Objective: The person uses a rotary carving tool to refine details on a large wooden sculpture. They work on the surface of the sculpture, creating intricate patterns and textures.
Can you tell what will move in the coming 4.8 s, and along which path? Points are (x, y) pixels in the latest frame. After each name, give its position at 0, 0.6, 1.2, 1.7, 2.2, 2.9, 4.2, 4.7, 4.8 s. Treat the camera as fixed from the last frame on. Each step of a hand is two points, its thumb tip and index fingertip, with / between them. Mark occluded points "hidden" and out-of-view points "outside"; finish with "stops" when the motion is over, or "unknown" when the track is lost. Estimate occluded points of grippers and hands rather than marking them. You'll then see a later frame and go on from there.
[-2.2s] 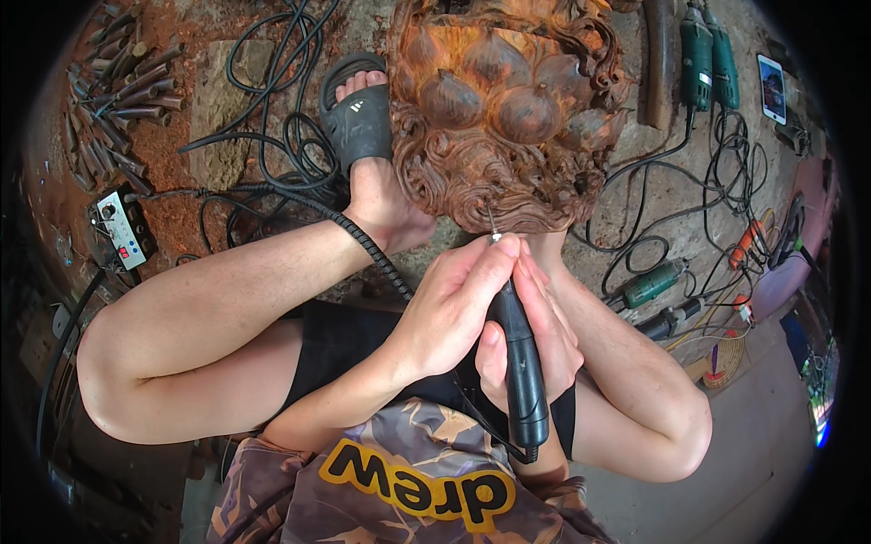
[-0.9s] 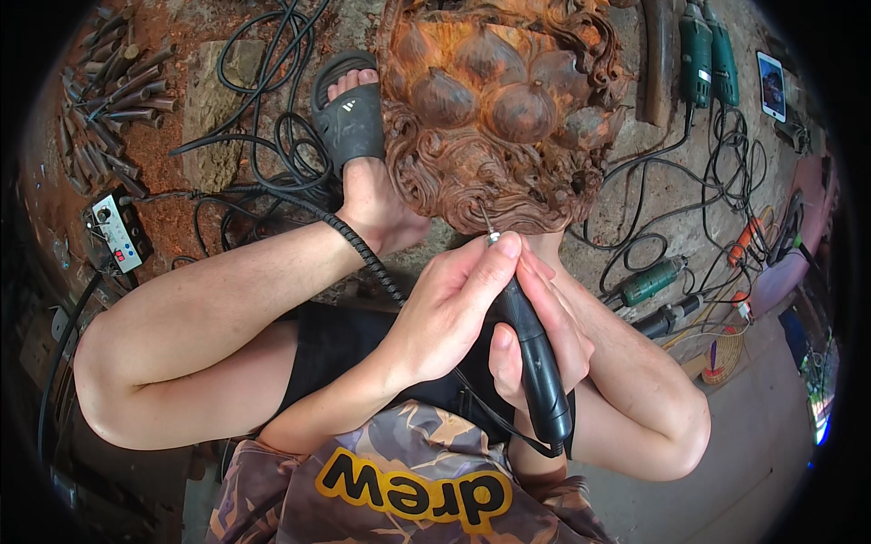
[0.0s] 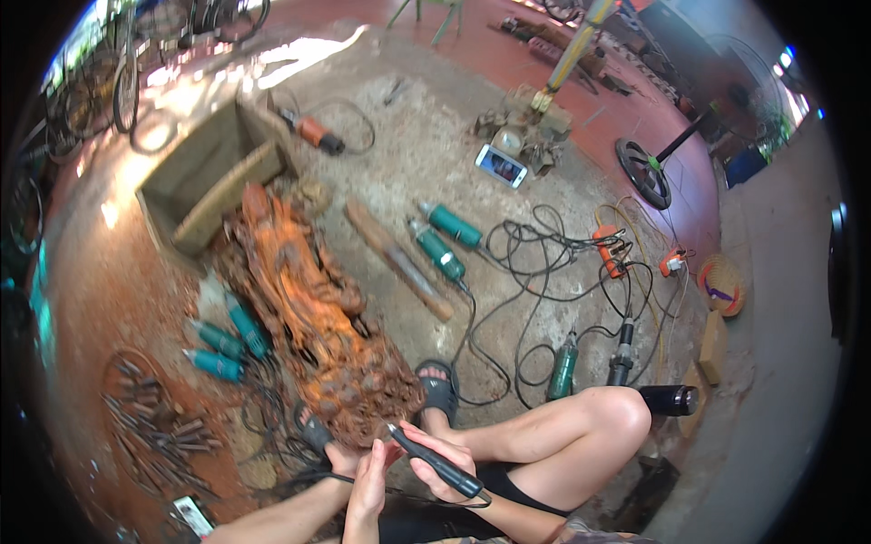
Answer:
black corded rotary carving tool: (437, 461) (431, 448) (419, 461) (458, 476) (440, 468) (445, 473) (433, 447) stops
left hand: (372, 441)/(403, 439) (397, 439)/(404, 426) (400, 440)/(437, 428) (402, 449)/(443, 432) (388, 454)/(420, 434) (392, 454)/(425, 434) unknown
right hand: (414, 461)/(409, 431) (418, 455)/(412, 432) (412, 471)/(400, 445) (426, 487)/(414, 458) (425, 483)/(403, 451) (423, 483)/(404, 452) (412, 454)/(398, 428) stops

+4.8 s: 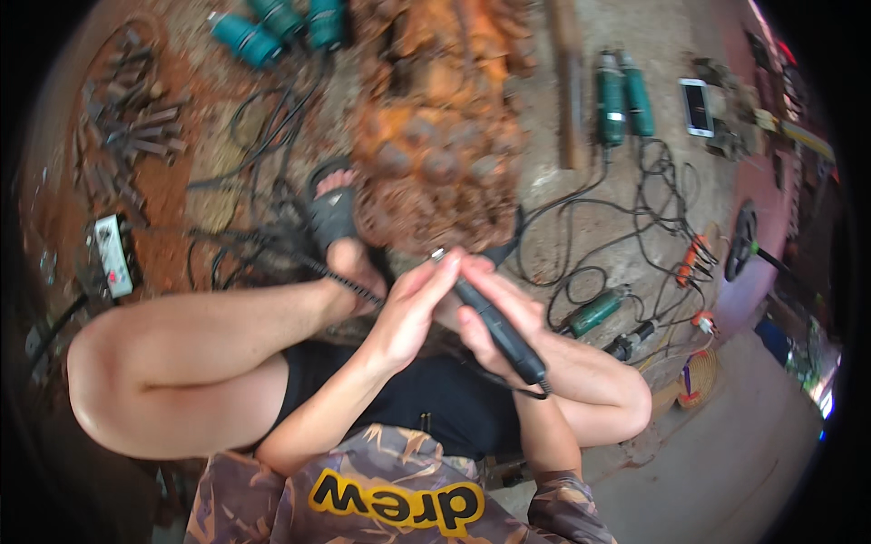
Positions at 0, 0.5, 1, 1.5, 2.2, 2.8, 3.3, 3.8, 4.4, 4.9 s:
black corded rotary carving tool: (495, 321) (476, 323) (478, 320) (506, 319) (484, 307) (475, 307) (500, 315) stops
left hand: (445, 258)/(480, 267) (427, 251)/(459, 257) (433, 250)/(464, 255) (456, 258)/(492, 266) (442, 245)/(472, 248) (431, 242)/(459, 243) (458, 254)/(490, 260) (454, 253)/(491, 262) (451, 249)/(488, 261) (447, 248)/(487, 260)

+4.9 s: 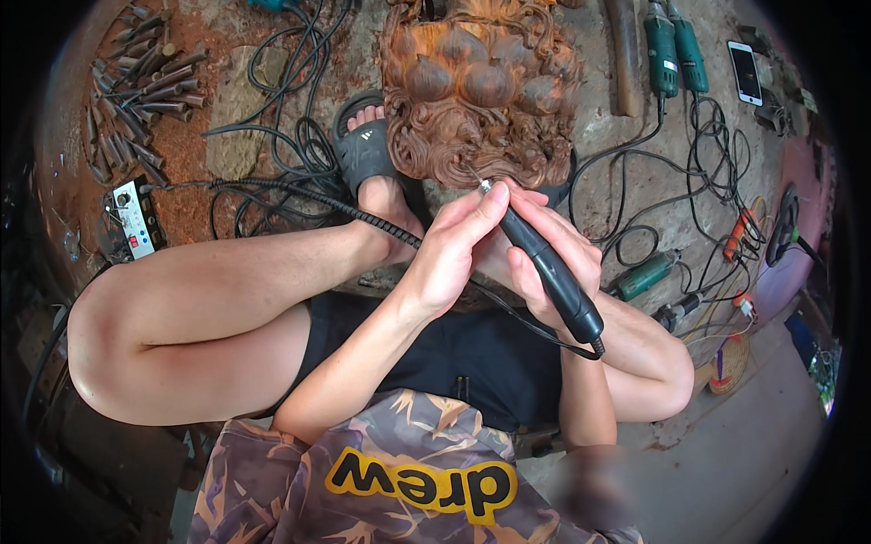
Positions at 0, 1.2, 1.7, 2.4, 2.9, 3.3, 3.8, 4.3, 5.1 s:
black corded rotary carving tool: (551, 265) (520, 286) (517, 283) (517, 281) (517, 279) (514, 278) (520, 275) (540, 268) (557, 258)
left hand: (496, 182)/(541, 201) (480, 196)/(526, 205) (479, 193)/(527, 204) (474, 184)/(529, 205) (472, 182)/(529, 204) (470, 183)/(527, 203) (470, 181)/(530, 202) (483, 181)/(536, 199) (491, 175)/(542, 195)
right hand: (506, 245)/(516, 193) (489, 259)/(503, 208) (485, 253)/(499, 203) (485, 250)/(501, 200) (485, 248)/(502, 199) (485, 250)/(497, 200) (488, 248)/(499, 195) (496, 245)/(507, 193) (504, 244)/(513, 188)

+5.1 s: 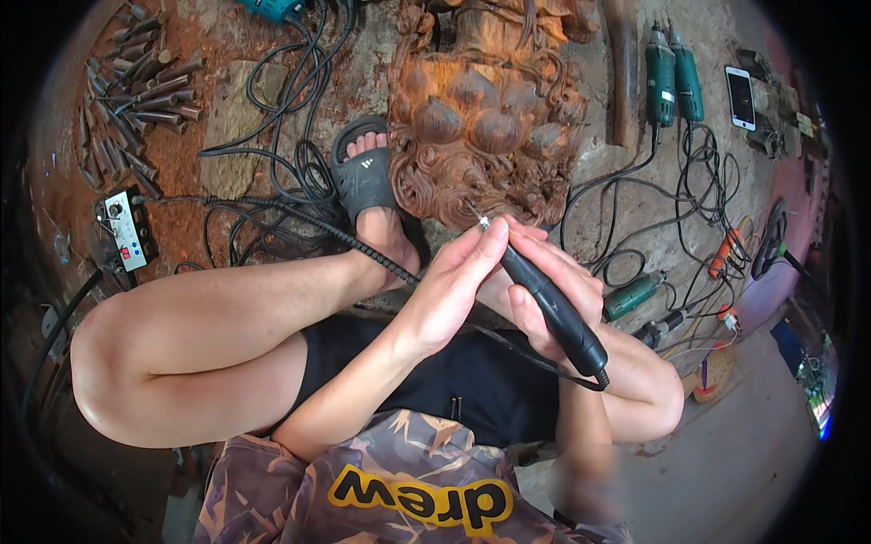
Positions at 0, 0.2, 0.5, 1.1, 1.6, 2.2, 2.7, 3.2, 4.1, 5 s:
black corded rotary carving tool: (551, 299) (551, 297) (551, 297) (535, 306) (532, 310) (527, 313) (541, 319) (567, 293) stops
left hand: (494, 219)/(539, 235) (492, 218)/(539, 235) (491, 214)/(538, 236) (480, 218)/(534, 234) (483, 218)/(532, 238) (480, 224)/(530, 238) (501, 238)/(535, 241) (508, 224)/(547, 237) (496, 211)/(544, 235) (508, 222)/(548, 241)
right hand: (502, 284)/(513, 232) (503, 281)/(512, 229) (504, 279)/(511, 229) (497, 284)/(508, 237) (494, 282)/(504, 235) (490, 287)/(504, 240) (504, 302)/(517, 253) (524, 289)/(524, 233) (516, 276)/(520, 223) (520, 285)/(525, 230)

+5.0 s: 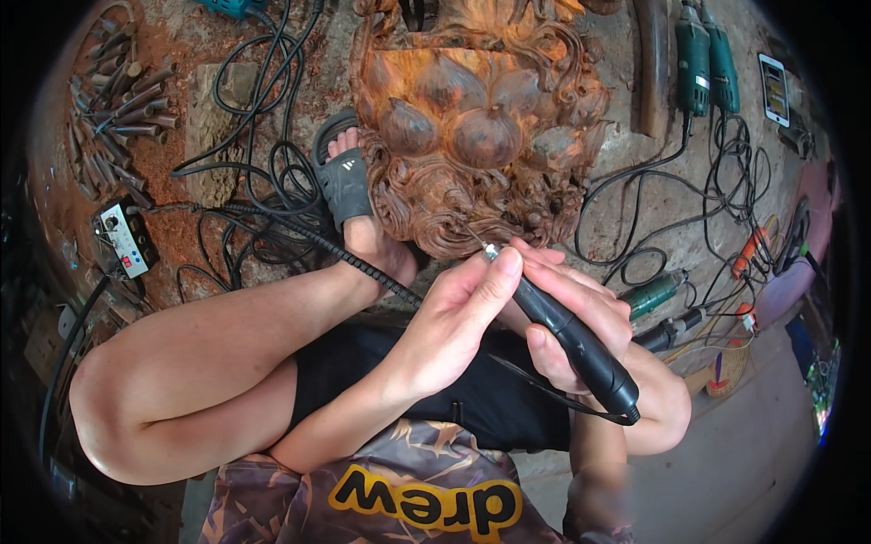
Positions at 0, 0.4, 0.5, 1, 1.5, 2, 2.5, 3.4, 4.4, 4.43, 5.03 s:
black corded rotary carving tool: (569, 332) (567, 332) (567, 336) (480, 358) (465, 355) (477, 363) (479, 358) (499, 352) stops
left hand: (503, 251)/(555, 265) (498, 249)/(551, 262) (494, 258)/(543, 263) (452, 245)/(489, 261) (438, 242)/(475, 239) (455, 248)/(490, 259) (462, 254)/(493, 257) (476, 253)/(504, 276) (480, 256)/(507, 288) (480, 255)/(506, 288) (489, 254)/(509, 288)
right hand: (517, 319)/(526, 258) (514, 317)/(525, 257) (518, 324)/(527, 264) (461, 337)/(512, 291) (450, 343)/(499, 295) (455, 341)/(502, 292) (451, 335)/(494, 287) (461, 327)/(496, 274) (461, 329)/(500, 280) (462, 329)/(501, 279) (464, 325)/(503, 274)

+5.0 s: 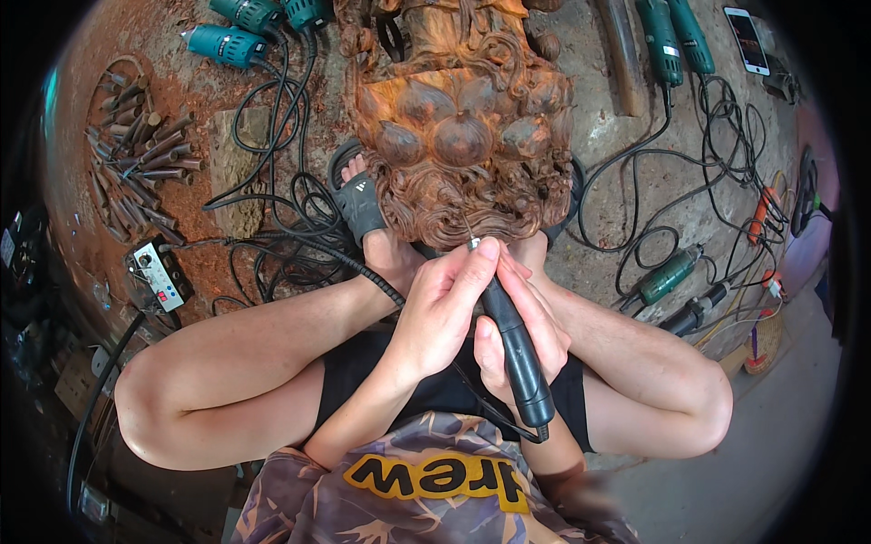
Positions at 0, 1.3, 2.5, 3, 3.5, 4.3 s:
black corded rotary carving tool: (514, 336) (554, 350) (580, 294) (523, 356) (514, 345) (515, 342)
left hand: (486, 241)/(514, 275) (510, 265)/(552, 279) (500, 238)/(553, 244) (490, 279)/(525, 250) (470, 254)/(519, 259) (470, 253)/(520, 261)
right hand: (474, 311)/(502, 259) (511, 345)/(527, 275) (525, 297)/(514, 232) (486, 343)/(501, 288) (476, 315)/(489, 266) (477, 317)/(490, 265)

